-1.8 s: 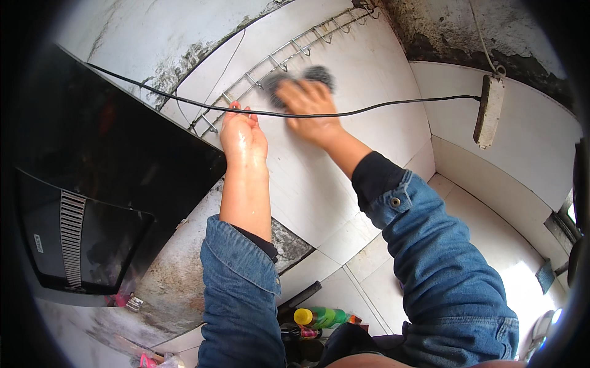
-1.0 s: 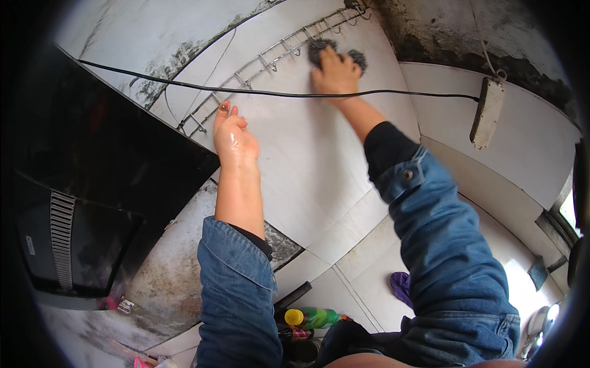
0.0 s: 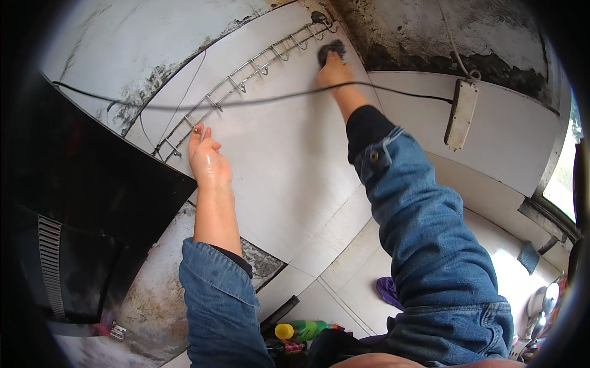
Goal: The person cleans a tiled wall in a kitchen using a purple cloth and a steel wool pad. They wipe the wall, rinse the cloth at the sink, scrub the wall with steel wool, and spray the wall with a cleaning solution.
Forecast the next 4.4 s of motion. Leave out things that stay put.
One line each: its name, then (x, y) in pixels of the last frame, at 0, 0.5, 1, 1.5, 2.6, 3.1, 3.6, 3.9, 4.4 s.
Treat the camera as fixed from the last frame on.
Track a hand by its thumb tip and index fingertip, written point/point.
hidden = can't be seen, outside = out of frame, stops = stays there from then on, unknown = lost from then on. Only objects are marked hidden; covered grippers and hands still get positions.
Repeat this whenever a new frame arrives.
steel wool pad: (331, 52) (317, 53) (349, 87) (280, 96) (228, 64) (236, 74) (248, 67) (279, 59) (266, 67)
left hand: (215, 144)/(202, 122) (212, 147)/(200, 126) (214, 146)/(200, 125) (217, 145)/(201, 123) (326, 252)/(306, 219) (315, 228)/(294, 204) (260, 178)/(232, 152) (267, 173)/(240, 145) (264, 176)/(236, 149)
right hand: (322, 71)/(326, 52) (318, 75)/(317, 53) (338, 100)/(340, 80) (260, 120)/(270, 93) (242, 68)/(234, 53) (243, 66)/(241, 63) (253, 63)/(260, 58) (268, 66)/(270, 61) (265, 62)/(270, 56)

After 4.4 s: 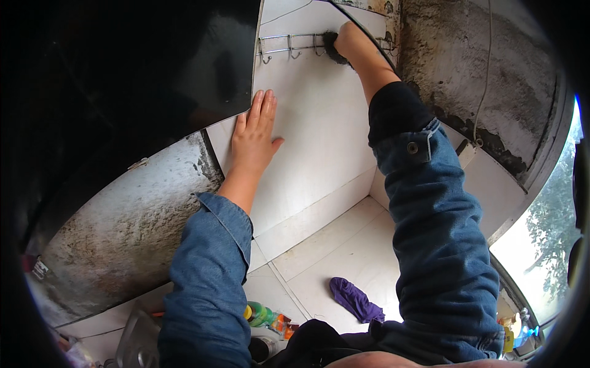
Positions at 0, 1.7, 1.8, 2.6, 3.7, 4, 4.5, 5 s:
steel wool pad: (333, 47) (319, 50) (324, 48) (361, 37) (322, 36) (349, 56) (386, 89) (331, 198)
right hand: (337, 43)/(342, 41) (314, 35)/(321, 32) (319, 29)/(324, 30) (370, 30)/(369, 30) (326, 33)/(327, 34) (360, 7)/(357, 7) (394, 90)/(393, 84) (338, 198)/(337, 201)

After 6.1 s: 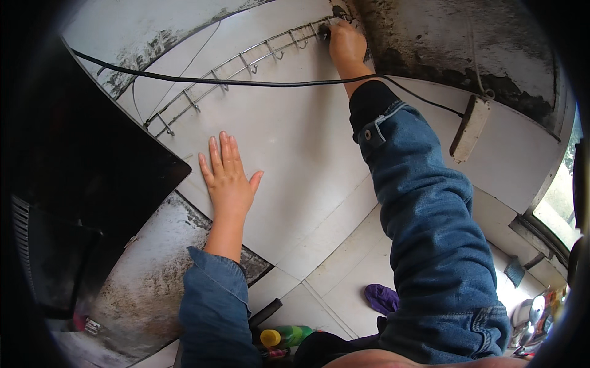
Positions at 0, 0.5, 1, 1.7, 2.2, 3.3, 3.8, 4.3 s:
steel wool pad: (324, 32) (324, 31) (356, 65) (315, 56) (299, 66) (262, 56) (306, 71) (302, 50)
right hand: (334, 30)/(330, 25) (332, 30)/(332, 27) (364, 48)/(371, 49) (314, 80)/(313, 55) (295, 87)/(295, 65) (260, 47)/(262, 48) (321, 73)/(320, 70) (308, 51)/(309, 50)

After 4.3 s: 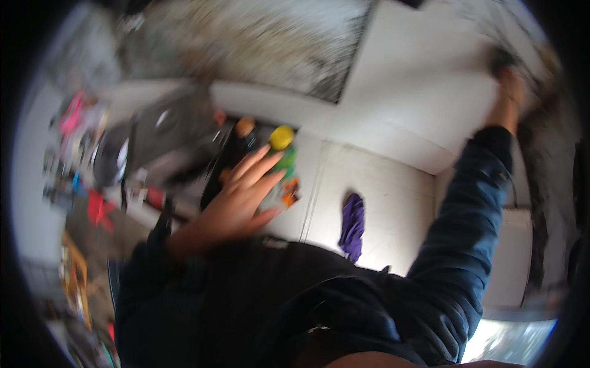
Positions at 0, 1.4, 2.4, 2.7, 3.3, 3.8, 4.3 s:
steel wool pad: (502, 61) hidden hidden hidden (352, 184) stops
left hand: (276, 211)/(281, 175) (262, 226)/(270, 199) (204, 279)/(204, 268) (177, 300)/(177, 290) (144, 284)/(138, 270) (153, 265)/(152, 247) (120, 202)/(114, 181)
right hand: (505, 66)/(506, 67) (525, 93)/(531, 98) (322, 202)/(332, 189) (326, 224)/(338, 212) (331, 276)/(345, 266) (324, 304)/(340, 298) (214, 270)/(226, 262)

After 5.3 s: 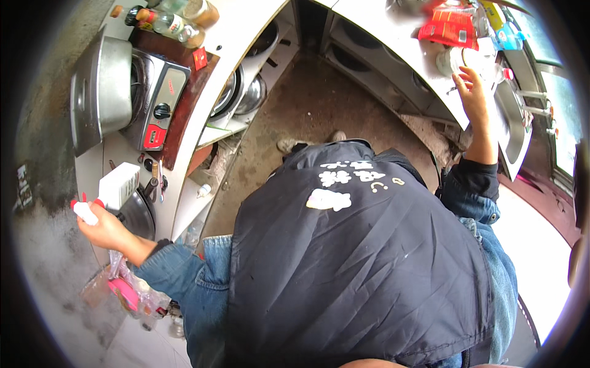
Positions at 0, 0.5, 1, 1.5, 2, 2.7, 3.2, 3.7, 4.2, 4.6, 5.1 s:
white spray bottle with red trigger: (111, 191) (268, 57) outside hidden hidden hidden hidden hidden hidden hidden hidden
left hand: (91, 198)/(83, 205) (242, 54)/(206, 32) outside outside outside outside outside outside stops
right hand: (451, 75)/(457, 67) (287, 79)/(277, 15) outside unknown

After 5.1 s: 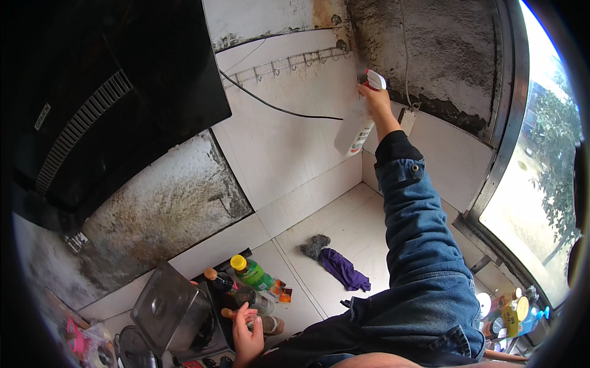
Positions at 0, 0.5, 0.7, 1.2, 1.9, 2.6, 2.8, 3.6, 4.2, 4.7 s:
white spray bottle with red trigger: (357, 122) (301, 136) (286, 133) (312, 131) (351, 127) (346, 131) (335, 134) (337, 138) (247, 318) outside
left hand: (257, 319)/(245, 304) (257, 322)/(245, 306) (257, 322)/(244, 306) (256, 322)/(245, 307) (253, 319)/(242, 304) (257, 321)/(246, 306) (258, 322)/(246, 306) (259, 324)/(246, 309) (269, 333)/(245, 318) outside
right hand: (354, 86)/(358, 88) (282, 98)/(282, 92) (269, 97)/(273, 96) (310, 91)/(311, 90) (355, 90)/(357, 92) (342, 93)/(344, 93) (328, 96)/(332, 98) (330, 104)/(336, 99) (240, 332)/(221, 306) (229, 350)/(199, 329)

